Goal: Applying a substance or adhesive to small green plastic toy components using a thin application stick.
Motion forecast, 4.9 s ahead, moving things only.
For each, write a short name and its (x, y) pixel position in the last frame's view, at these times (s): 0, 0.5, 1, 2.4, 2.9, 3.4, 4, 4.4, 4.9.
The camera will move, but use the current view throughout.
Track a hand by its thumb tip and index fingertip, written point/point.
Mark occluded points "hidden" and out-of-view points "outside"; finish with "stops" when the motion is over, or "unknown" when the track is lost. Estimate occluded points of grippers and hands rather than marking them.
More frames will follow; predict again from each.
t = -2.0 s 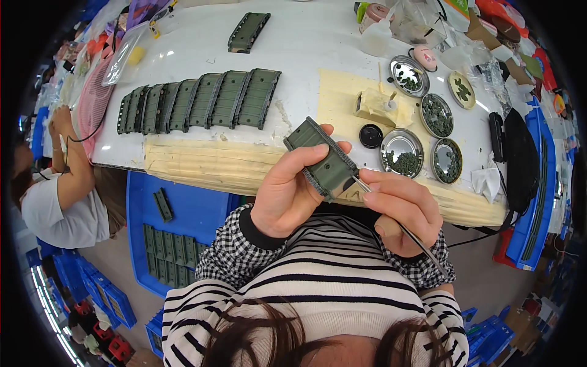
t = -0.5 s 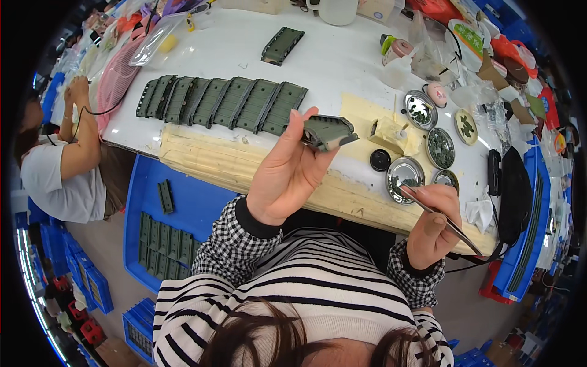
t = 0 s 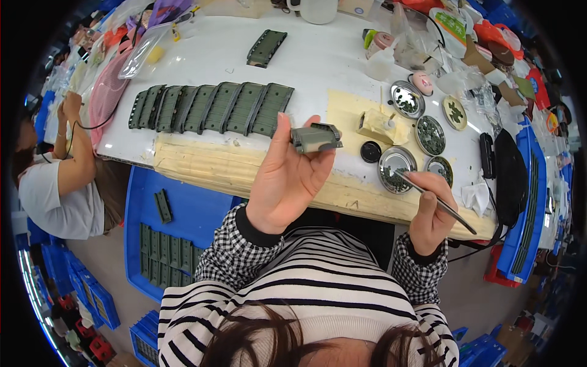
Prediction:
green toy tank hull: (316, 139) (315, 160) (328, 172) (349, 186) (346, 185) (327, 165) (322, 152) (325, 149) (330, 151)
metal tweezers: (437, 202) (425, 186) (428, 186) (407, 194) (403, 194) (420, 177) (409, 168) (405, 208) (395, 204)
left hand: (275, 121)/(322, 119) (321, 164)/(316, 131) (325, 165)/(336, 152) (337, 161)/(346, 187) (335, 160)/(346, 184) (327, 170)/(333, 131) (318, 159)/(314, 116) (319, 151)/(314, 115) (324, 154)/(319, 117)
right hand: (421, 186)/(414, 176) (406, 174)/(406, 170) (406, 174)/(405, 169) (374, 189)/(367, 179) (372, 189)/(364, 180) (402, 160)/(390, 158) (385, 155)/(381, 151) (376, 196)/(368, 183) (375, 190)/(359, 181)

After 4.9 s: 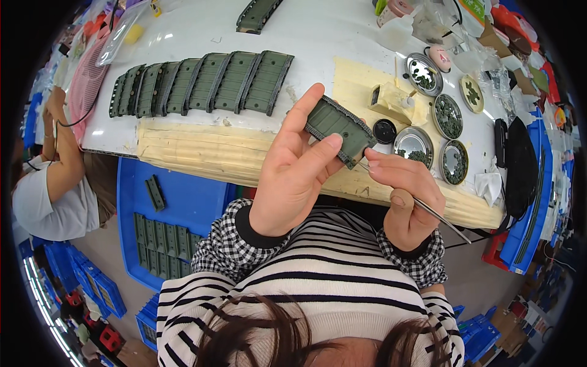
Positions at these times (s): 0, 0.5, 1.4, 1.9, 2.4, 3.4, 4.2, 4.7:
green toy tank hull: (340, 131) (342, 134) (344, 134) (346, 132) (334, 112) (351, 115) (355, 120) (359, 133)
metal tweezers: (417, 202) (406, 212) (402, 214) (409, 214) (445, 204) (432, 215) (425, 217) (421, 218)
left hand: (334, 136)/(326, 90) (334, 140)/(328, 92) (336, 141)/(326, 91) (337, 138)/(328, 87) (293, 90)/(317, 77) (319, 98)/(324, 63) (328, 110)/(324, 62) unknown
right hand: (397, 186)/(375, 170) (366, 195)/(368, 174) (366, 200)/(369, 178) (376, 214)/(379, 174) (444, 207)/(425, 161) (396, 201)/(406, 170) (387, 199)/(398, 170) (381, 201)/(392, 170)

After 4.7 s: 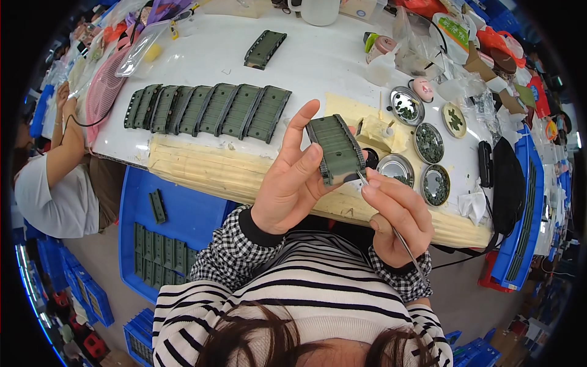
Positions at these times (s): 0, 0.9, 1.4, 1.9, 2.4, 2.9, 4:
green toy tank hull: (341, 158) (348, 176) (344, 222) (319, 180) (319, 181) (319, 175) (345, 184)
metal tweezers: (394, 228) (389, 197) (403, 224) (438, 143) (438, 143) (455, 148) (395, 220)
right hand: (360, 217)/(366, 187) (362, 181)/(371, 151) (379, 229)/(376, 182) (428, 139)/(433, 138) (426, 140)/(431, 138) (442, 144)/(444, 141) (379, 183)/(383, 165)

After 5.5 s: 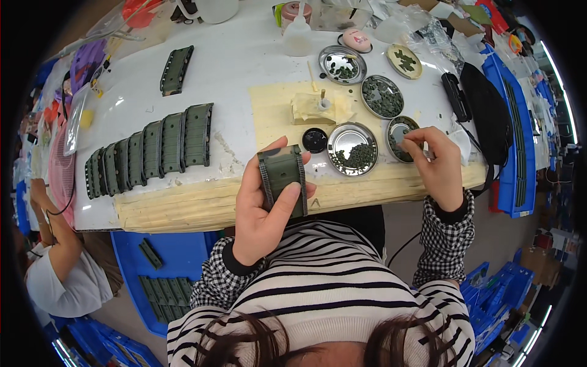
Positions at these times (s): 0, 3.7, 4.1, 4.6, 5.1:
green toy tank hull: (283, 180) (259, 173) stops
metal tweezers: (428, 154) (464, 153) (463, 154) (466, 156) (461, 152)
right hand: (410, 144)/(412, 136) (440, 135)/(439, 124) (439, 135)/(438, 123) (440, 136)/(440, 126) (436, 133)/(437, 124)

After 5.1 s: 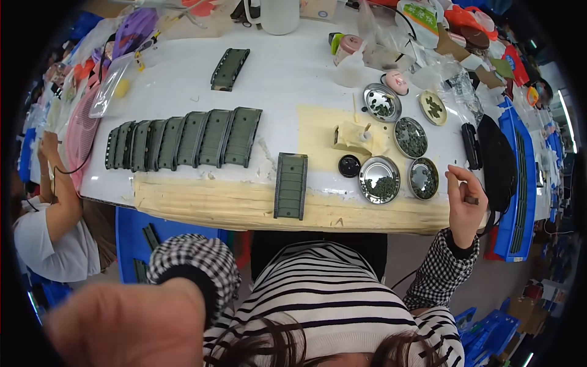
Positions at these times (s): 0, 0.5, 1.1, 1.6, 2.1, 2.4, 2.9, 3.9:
green toy tank hull: (291, 185) (291, 185) (295, 178) (291, 194) (331, 195) (336, 195) (345, 191) (344, 183)
metal tweezers: (468, 196) (468, 192) (444, 202) (425, 205) (395, 220) (391, 221) (384, 236) (409, 208)
right hand: (449, 177)/(451, 169) (448, 174)/(450, 164) (413, 185)/(416, 177) (382, 194)/(383, 179) (359, 182)/(362, 165) (363, 185)/(361, 162) (364, 192)/(357, 166) (362, 184)/(367, 159)

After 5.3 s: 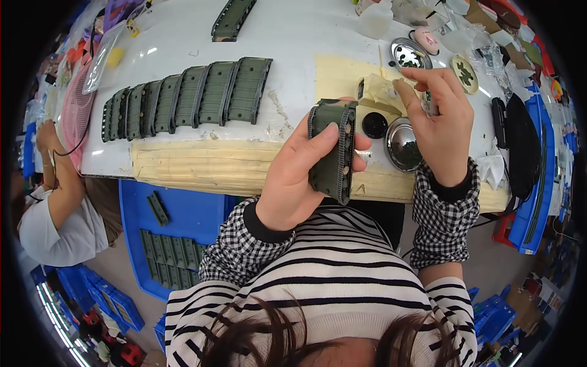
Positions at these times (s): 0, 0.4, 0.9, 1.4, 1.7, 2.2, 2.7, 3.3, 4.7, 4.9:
green toy tank hull: (332, 150) (338, 165) (344, 173) (341, 165) (339, 149) (337, 158) (335, 159) (332, 151) (322, 173) (324, 172)
metal tweezers: (429, 104) (473, 159) (453, 149) (467, 140) (453, 126) (451, 169) (441, 166) (434, 114) (429, 179) (432, 179)
thin glue applicator stick: hidden (419, 106) (394, 115) (415, 100) (416, 86) (394, 131) (384, 131) (408, 88) (402, 91) (402, 91)
left hand: (325, 125)/(346, 104) (325, 134)/(362, 113) (328, 139)/(370, 125) (320, 133)/(358, 115) (320, 133)/(338, 98) (354, 168)/(359, 118) (356, 172)/(360, 121) (305, 127)/(339, 112) (311, 139)/(352, 136) (317, 137)/(355, 133)
right hand: (407, 85)/(408, 74) (440, 100)/(430, 92) (431, 102)/(410, 97) (440, 95)/(432, 86) (426, 86)/(432, 82) (421, 122)/(418, 108) (406, 123)/(403, 110) (417, 88)/(423, 82) (394, 175)/(389, 143) (395, 172)/(389, 147)

